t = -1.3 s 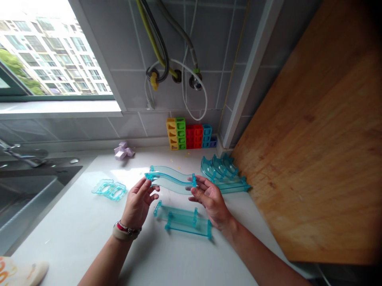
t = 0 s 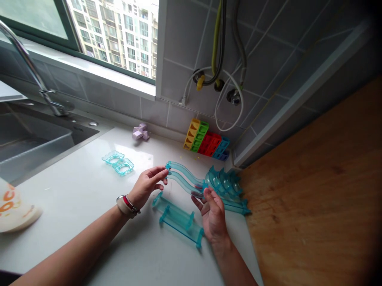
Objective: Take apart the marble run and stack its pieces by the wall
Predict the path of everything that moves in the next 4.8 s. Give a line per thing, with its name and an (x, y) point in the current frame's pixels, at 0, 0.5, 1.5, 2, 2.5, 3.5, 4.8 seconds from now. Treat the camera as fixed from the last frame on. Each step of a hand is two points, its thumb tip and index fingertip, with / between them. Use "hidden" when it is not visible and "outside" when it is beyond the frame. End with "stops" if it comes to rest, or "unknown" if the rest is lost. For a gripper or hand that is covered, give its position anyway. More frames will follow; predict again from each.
wavy teal track piece: (186, 179) (185, 180) (179, 180) (199, 175) (198, 181) (202, 184) (202, 184)
straight teal track piece: (173, 211) (173, 211) (173, 211) (173, 211) (173, 211) (173, 211) (178, 220)
left hand: (169, 172)/(170, 171) (167, 171)/(169, 170) (167, 173)/(166, 164) (164, 173)/(156, 157) (167, 174)/(163, 160) (164, 173)/(166, 171) (171, 241)/(180, 213)
right hand: (206, 189)/(204, 187) (205, 189)/(201, 188) (186, 197)/(188, 185) (196, 185)/(201, 182) (201, 198)/(199, 193) (222, 243)/(215, 240) (228, 258)/(218, 256)

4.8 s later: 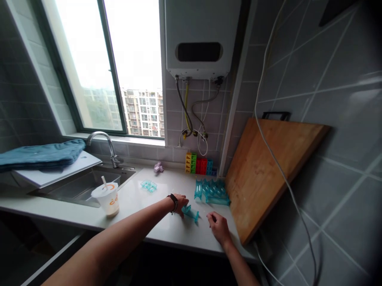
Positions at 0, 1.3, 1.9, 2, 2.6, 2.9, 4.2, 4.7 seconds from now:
straight teal track piece: (192, 216) (199, 219) (207, 210) (208, 209) (211, 210) (200, 211) (191, 215) (192, 214)
left hand: (182, 220)/(187, 206) (191, 224)/(190, 211) (186, 220)/(185, 209) (189, 225)/(188, 213) (183, 213)/(184, 200) (174, 214)/(176, 199) (173, 212)/(175, 197) (173, 211)/(175, 196)
right hand: (208, 213)/(207, 220) (200, 224)/(202, 209) (210, 213)/(214, 210) (211, 213)/(215, 210) (212, 212)/(217, 210) (202, 214)/(206, 210) (193, 216)/(197, 206) (196, 218)/(199, 208)

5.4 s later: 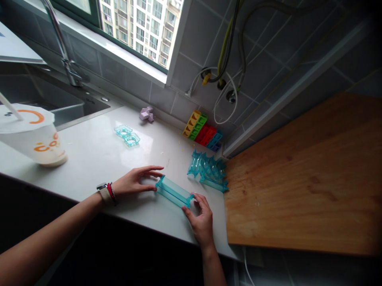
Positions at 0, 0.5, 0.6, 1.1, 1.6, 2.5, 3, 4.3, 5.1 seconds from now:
straight teal track piece: (174, 196) (174, 196) (173, 196) (173, 196) (173, 196) (187, 196) (212, 193) stops
straight teal track piece: (176, 191) (176, 191) (176, 191) (175, 192) (174, 191) (189, 190) (213, 188) stops
left hand: (156, 189)/(164, 168) (156, 189)/(164, 169) (156, 189)/(164, 169) (156, 190)/(165, 171) (156, 190)/(165, 170) (174, 192)/(180, 180) (201, 192)/(204, 179) (165, 176)/(164, 177) (132, 135)/(124, 135)
right hand: (184, 207)/(191, 195) (184, 206)/(190, 194) (184, 206)/(190, 194) (185, 206)/(190, 195) (184, 206)/(191, 192) (209, 220)/(204, 215) (219, 220)/(213, 215) (212, 219)/(206, 218) (211, 218)/(204, 216)

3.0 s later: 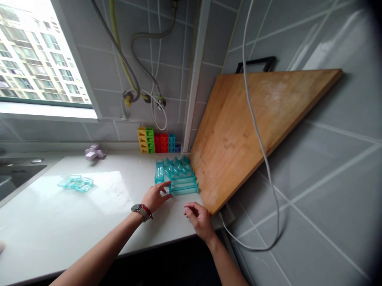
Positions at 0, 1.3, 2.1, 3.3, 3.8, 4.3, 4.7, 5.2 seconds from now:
square teal ring piece: (70, 183) (70, 183) hidden (162, 220) (158, 216) (162, 218) (163, 220) (159, 202)
square teal ring piece: (84, 184) (84, 184) (83, 185) (161, 205) (155, 200) stops
left hand: (172, 195)/(172, 183) (129, 202)/(130, 203) (82, 183)/(73, 187) (162, 211)/(165, 204) (147, 195)/(151, 195) (150, 205)/(158, 194) (150, 206)/(158, 194) (149, 196)/(155, 193)

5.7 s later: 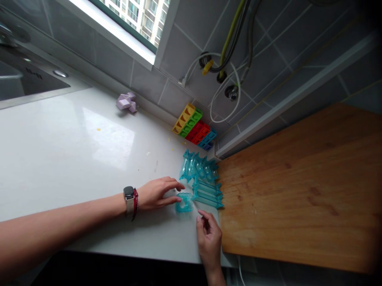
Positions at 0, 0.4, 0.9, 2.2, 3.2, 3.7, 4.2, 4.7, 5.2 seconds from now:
square teal ring piece: (183, 203) (184, 200) (189, 188) (186, 191) stops
square teal ring piece: (184, 205) (184, 203) (188, 191) (186, 193) stops
lilac twist puzzle toy: (127, 102) (127, 102) (127, 102) (127, 102) (127, 102) (127, 102) (160, 180) outside outside
left hand: (180, 201)/(185, 191) (184, 214)/(188, 191) (186, 198)/(187, 182) (180, 180)/(164, 190) (125, 113)/(123, 107) (132, 108)/(129, 102) (154, 180)/(148, 173) outside unknown
right hand: (199, 217)/(198, 209) (194, 217)/(190, 216) (195, 218)/(190, 217) (196, 222)/(189, 222) (199, 217)/(190, 220) (205, 218)/(194, 220) (201, 223)/(193, 222) outside/(192, 260) outside

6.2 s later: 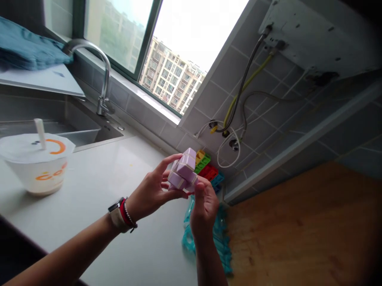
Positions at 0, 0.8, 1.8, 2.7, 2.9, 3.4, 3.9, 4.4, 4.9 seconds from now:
lilac twist puzzle toy: (184, 171) (171, 165) (167, 167) (168, 180) (171, 187) (159, 173) (163, 192) (163, 195) (166, 210)
left hand: (188, 196)/(182, 157) (174, 179)/(166, 159) (170, 178)/(168, 162) (169, 194)/(168, 164) (171, 198)/(172, 168) (166, 190)/(157, 153) (166, 190)/(175, 182) (166, 193)/(174, 187) (168, 208)/(171, 209)
right hand: (199, 185)/(190, 181) (178, 175)/(179, 172) (177, 178)/(174, 174) (180, 176)/(177, 189) (184, 175)/(179, 191) (175, 180)/(174, 176) (172, 189)/(176, 182) (166, 194)/(169, 186) (171, 198)/(170, 196)

